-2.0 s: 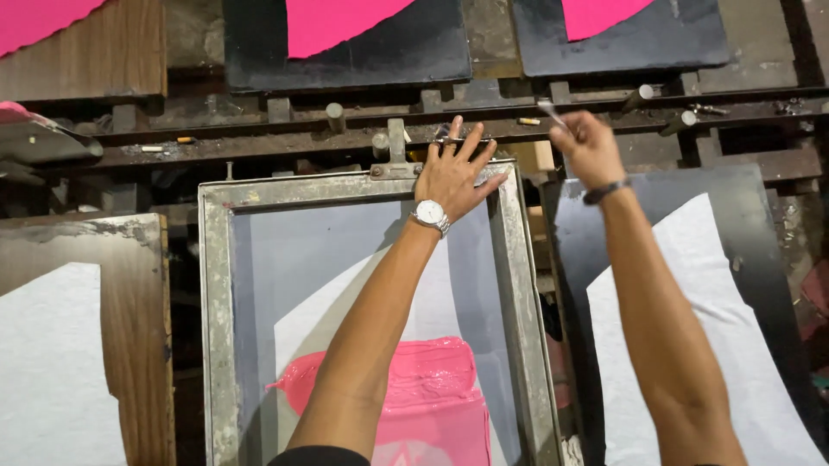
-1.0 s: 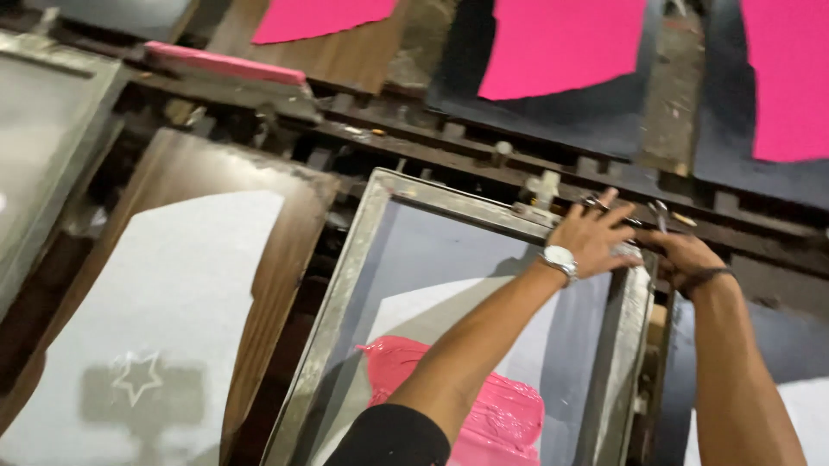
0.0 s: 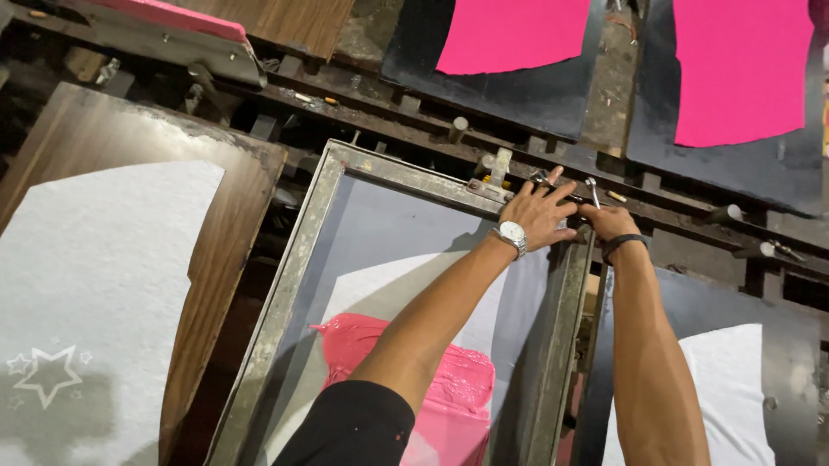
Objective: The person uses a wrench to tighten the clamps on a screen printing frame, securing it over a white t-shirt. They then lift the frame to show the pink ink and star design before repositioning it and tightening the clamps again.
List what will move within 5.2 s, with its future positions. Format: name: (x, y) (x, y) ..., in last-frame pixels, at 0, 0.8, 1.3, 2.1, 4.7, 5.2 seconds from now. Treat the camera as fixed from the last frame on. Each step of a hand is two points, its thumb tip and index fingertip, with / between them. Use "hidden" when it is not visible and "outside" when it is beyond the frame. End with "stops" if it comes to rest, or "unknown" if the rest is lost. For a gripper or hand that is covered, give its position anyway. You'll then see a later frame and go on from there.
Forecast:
small silver wrench: (595, 195) (687, 427) outside outside hidden hidden
metal screen printing frame with pink ink: (412, 375) (412, 375) (402, 378) (408, 365) (449, 353) (447, 349)
small bluish metal tool: (551, 185) (569, 170) (554, 190) stops
left hand: (578, 235)/(569, 213) (550, 163)/(547, 172) (401, 269)/(395, 243) (250, 433)/(224, 395) (291, 362)/(287, 356) (297, 357)/(295, 349)
right hand: (578, 211)/(586, 218) (667, 416)/(640, 404) outside outside unknown

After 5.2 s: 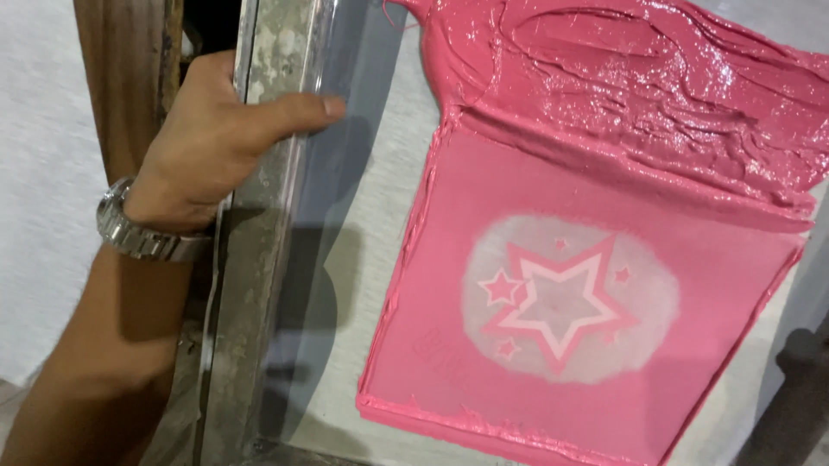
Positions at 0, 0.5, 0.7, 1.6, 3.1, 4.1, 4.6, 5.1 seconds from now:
metal screen printing frame with pink ink: (609, 129) (582, 151) (571, 163) (649, 171) (640, 154) (658, 150) (627, 169) (620, 168)
left hand: (338, 97)/(332, 87) (326, 105)/(317, 80) (315, 132)/(279, 82) outside outside outside outside outside

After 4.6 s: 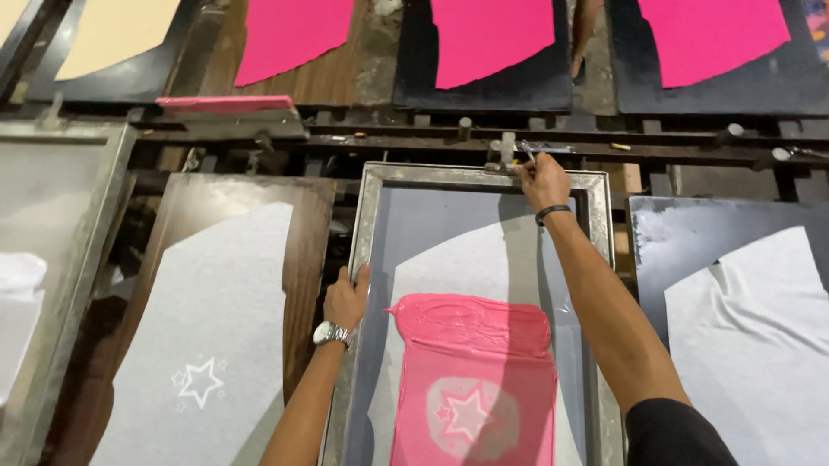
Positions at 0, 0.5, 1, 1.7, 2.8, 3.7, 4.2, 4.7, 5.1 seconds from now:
small silver wrench: (530, 155) (535, 157) (542, 150) (542, 156) (543, 163) (533, 178) (522, 171) (522, 165) (521, 161)
right hand: (519, 169)/(528, 167) (521, 167)/(525, 164) (520, 162)/(533, 170) (523, 168)/(529, 161) (541, 168)/(541, 163) (534, 182)/(536, 182) (519, 174)/(517, 178) (516, 174)/(511, 171) (516, 166)/(520, 159)

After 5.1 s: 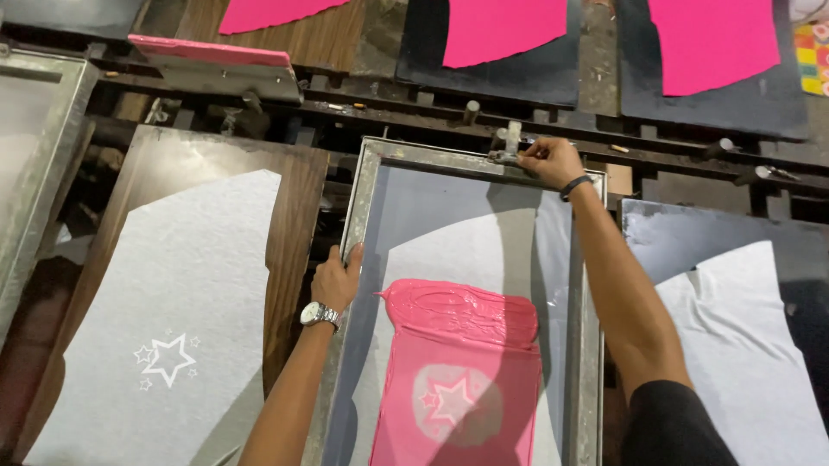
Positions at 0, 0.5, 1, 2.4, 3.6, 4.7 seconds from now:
small silver wrench: (523, 155) (508, 165) (458, 169) (506, 168) (585, 126) (428, 154)
small bluish metal tool: (549, 142) (549, 142) (549, 142) (549, 142) (574, 119) (366, 132)
left hand: (362, 246)/(340, 252) (362, 246)/(341, 253) (361, 242)/(343, 251) (362, 247)/(343, 254) (359, 253)/(339, 256) (365, 133)/(363, 126)
right hand: (517, 160)/(522, 153) (510, 173)/(513, 175) (469, 156)/(467, 155) (510, 171)/(513, 174) (569, 146)/(581, 140) (430, 160)/(430, 153)

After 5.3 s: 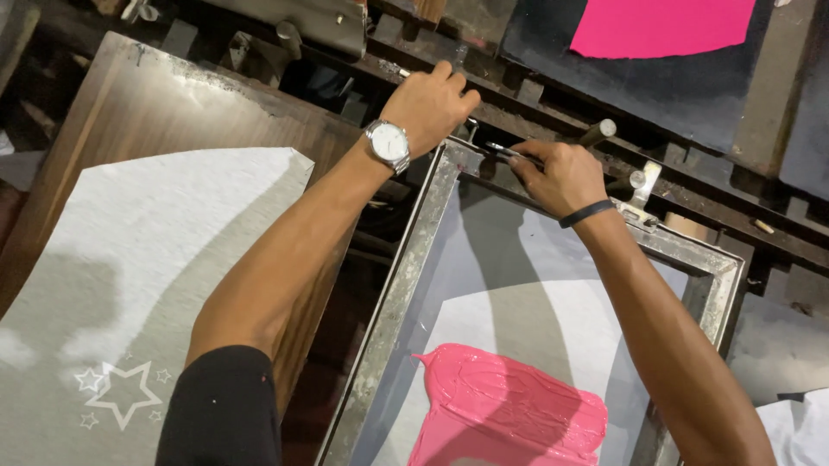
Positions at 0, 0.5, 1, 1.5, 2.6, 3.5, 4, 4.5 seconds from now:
small silver wrench: (510, 153) (496, 149) (493, 150) (495, 148) (491, 148) (489, 144) (487, 135) (482, 117)
left hand: (451, 105)/(455, 104) (460, 125)/(438, 104) (469, 100)/(463, 107) (464, 116)/(457, 114) (476, 101)/(473, 107) (472, 97)/(467, 108) (456, 95)/(450, 114) (461, 97)/(451, 117)
right hand: (518, 161)/(514, 156) (505, 158)/(501, 151) (513, 158)/(499, 151) (510, 161)/(497, 149) (509, 162)/(505, 154) (504, 152)/(497, 148) (475, 150)/(477, 153) (475, 141)/(468, 143)

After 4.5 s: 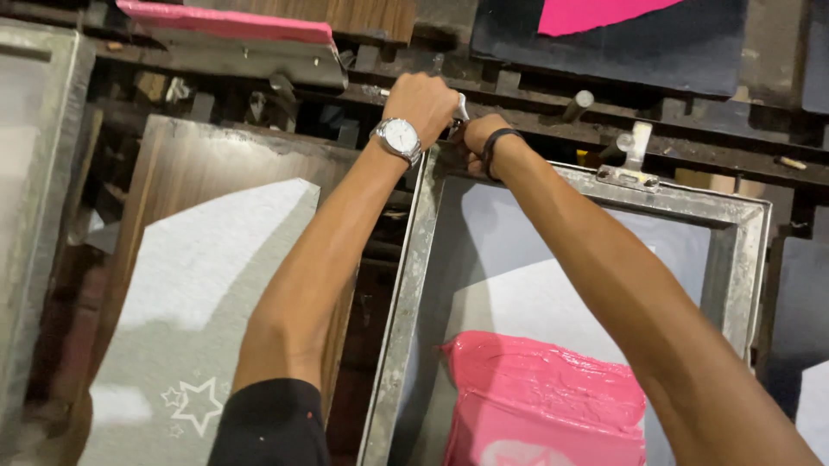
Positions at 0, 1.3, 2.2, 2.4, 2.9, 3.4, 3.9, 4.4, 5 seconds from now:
small silver wrench: (462, 113) (478, 132) hidden hidden (430, 121) (496, 126) (500, 138) stops
left hand: (438, 99)/(432, 119) (454, 118)/(431, 114) (429, 118)/(422, 113) (428, 114)/(423, 112) (422, 111)/(426, 103) (443, 118)/(431, 109) (445, 121)/(430, 110) (432, 121)/(422, 110) (445, 123)/(431, 111)
right hand: (462, 136)/(454, 139) (494, 133)/(488, 128) (447, 142)/(436, 121) (446, 119)/(440, 117) (436, 119)/(433, 113) (505, 125)/(510, 113) (508, 143)/(507, 131) (439, 130)/(435, 108) (512, 139)/(502, 130)

